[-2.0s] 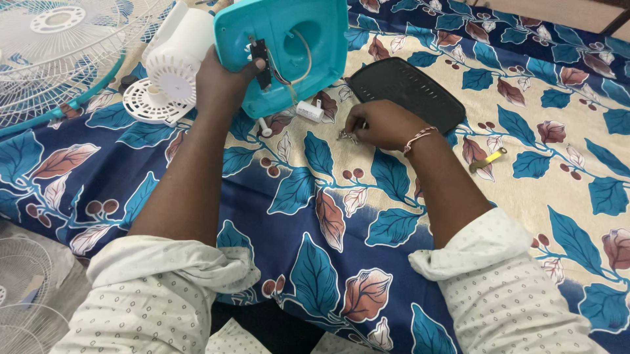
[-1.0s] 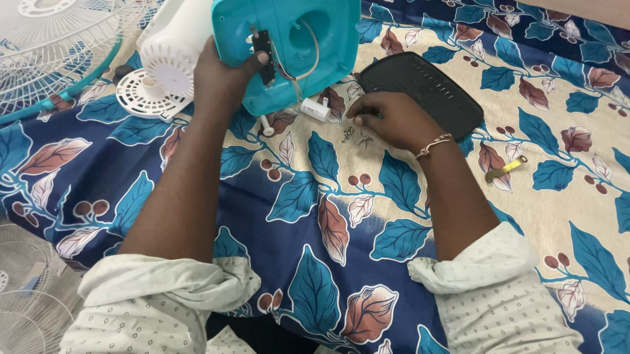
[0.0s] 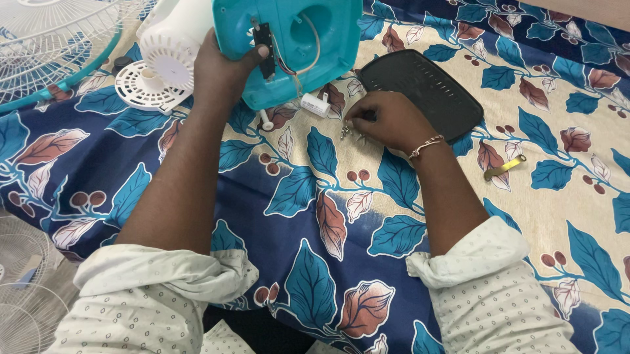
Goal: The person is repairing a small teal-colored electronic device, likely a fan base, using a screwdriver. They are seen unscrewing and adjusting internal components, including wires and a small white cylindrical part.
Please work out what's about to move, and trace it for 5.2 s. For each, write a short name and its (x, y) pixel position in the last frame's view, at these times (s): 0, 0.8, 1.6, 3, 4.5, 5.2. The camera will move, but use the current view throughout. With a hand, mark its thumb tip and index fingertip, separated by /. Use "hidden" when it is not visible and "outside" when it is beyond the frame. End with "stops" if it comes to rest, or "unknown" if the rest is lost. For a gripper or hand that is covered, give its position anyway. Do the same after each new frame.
teal fan base: (289, 42) (289, 43) (292, 25) stops
small metal screw: (345, 125) (349, 112) outside hidden hidden hidden
left hand: (267, 53)/(242, 33) (265, 53)/(243, 34) (265, 45)/(244, 28) (266, 44)/(239, 20) (266, 48)/(244, 28) (266, 47)/(245, 27)
right hand: (352, 125)/(350, 119) (354, 118)/(353, 112) (259, 9)/(263, 10) (258, 19)/(261, 16) stops

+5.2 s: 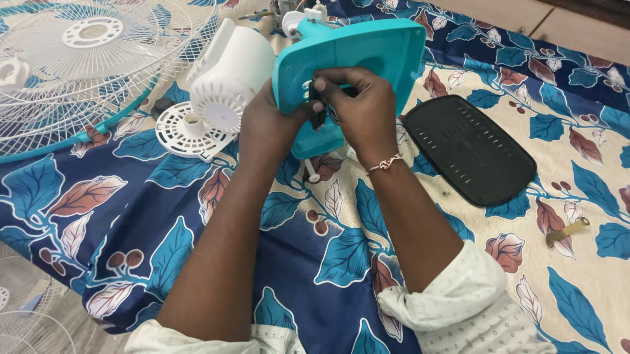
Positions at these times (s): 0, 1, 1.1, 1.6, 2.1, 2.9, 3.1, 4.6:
teal fan base: (345, 86) (350, 84) (350, 84) (357, 80) (358, 79) (355, 79) (353, 86) (355, 96)
white motor cover: (230, 78) (230, 78) (230, 78) (235, 58) (238, 57) (217, 25) (213, 21) (194, 50)
left hand: (320, 106)/(298, 84) (319, 104)/(291, 92) (318, 103)/(291, 92) (300, 80)/(258, 70) (251, 93)/(222, 62) (239, 76)/(165, 38) (223, 60)/outside (274, 86)/(254, 59)
right hand: (317, 83)/(318, 75) (319, 86)/(328, 61) (318, 89)/(329, 61) (341, 82)/(347, 55) (349, 73)/(348, 63) (352, 72)/(352, 61) (353, 72)/(352, 62) (447, 182)/(452, 172)

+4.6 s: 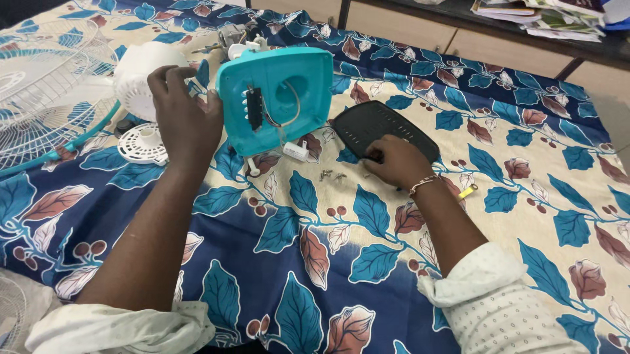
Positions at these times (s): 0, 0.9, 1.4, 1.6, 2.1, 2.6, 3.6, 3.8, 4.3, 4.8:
teal fan base: (277, 100) (250, 104) (232, 97) (234, 96) (235, 96) (241, 102) (240, 110) stops
yellow screwdriver: hidden hidden (329, 121) (310, 115) (310, 104) (301, 136) (245, 119) (235, 113) (228, 113) (228, 114)
small metal screw: (250, 88) (250, 88) (250, 88) (250, 88) (250, 88) hidden hidden hidden (198, 103) (195, 104)
left hand: (211, 96)/(192, 77) (192, 117)/(186, 96) (178, 116)/(174, 111) (180, 116)/(178, 113) (182, 114)/(177, 107) (198, 125)/(180, 116) (213, 99)/(189, 62) stops
right hand: (367, 165)/(371, 157) (415, 153)/(417, 148) (335, 129)/(333, 118) (311, 120)/(305, 107) (312, 101)/(317, 104) (299, 72)/(293, 84) (234, 123)/(236, 105) (231, 120)/(233, 101) (227, 118)/(224, 102) (226, 121)/(221, 107)

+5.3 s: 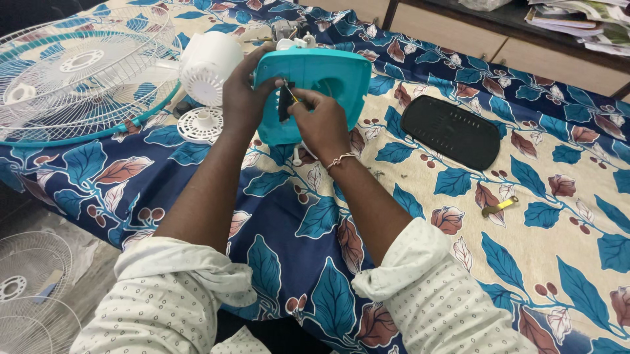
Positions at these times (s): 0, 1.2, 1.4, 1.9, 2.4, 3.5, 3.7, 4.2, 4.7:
yellow screwdriver: (296, 100) (297, 104) (296, 97) (297, 89) (297, 92) (305, 90) (307, 98) (304, 103) (299, 89)
left hand: (282, 84)/(269, 44) (283, 83)/(270, 46) (285, 83)/(272, 48) (284, 83)/(269, 47) (286, 81)/(272, 48) (287, 82)/(282, 46) stops
right hand: (293, 106)/(290, 92) (296, 95)/(292, 95) (290, 100)/(297, 94) (298, 87)/(300, 92) (297, 97)/(304, 89) (305, 87)/(309, 96) (300, 95)/(311, 93) (298, 102)/(307, 96) (301, 91)/(304, 91)

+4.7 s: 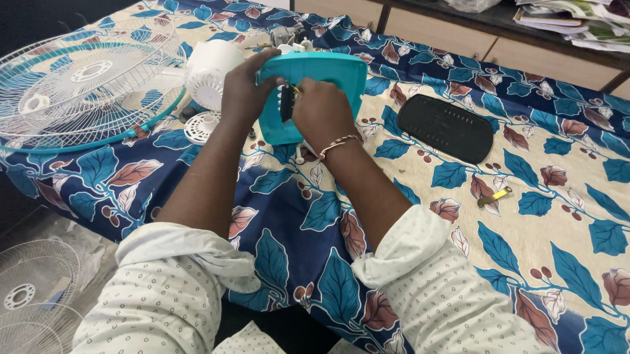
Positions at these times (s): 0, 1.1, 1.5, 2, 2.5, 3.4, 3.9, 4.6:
left hand: (284, 83)/(277, 51) (283, 87)/(275, 54) (284, 87)/(278, 49) (282, 91)/(284, 78) (284, 91)/(287, 84) stops
right hand: (299, 93)/(302, 93) (296, 89)/(304, 98) (296, 92)/(302, 98) (297, 88)/(299, 105) (302, 91)/(299, 104) (294, 98)/(294, 108) (302, 97)/(300, 107) (289, 100)/(308, 97)

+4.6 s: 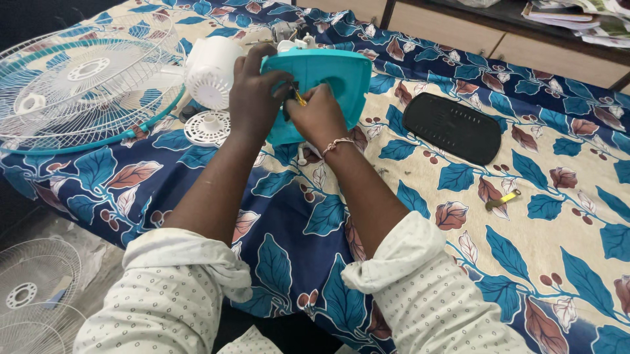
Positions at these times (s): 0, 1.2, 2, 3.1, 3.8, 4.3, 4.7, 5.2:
left hand: (289, 91)/(288, 82) (283, 90)/(285, 83) (286, 84)/(274, 65) (278, 79)/(261, 60) (282, 81)/(265, 62) (281, 79)/(264, 58) (281, 78)/(268, 58) (283, 79)/(270, 56)
right hand: (291, 99)/(310, 96) (296, 87)/(295, 101) (292, 98)/(291, 105) (295, 100)/(306, 106) (298, 95)/(307, 98) (299, 96)/(295, 106) (304, 96)/(313, 103) (299, 100)/(298, 102)

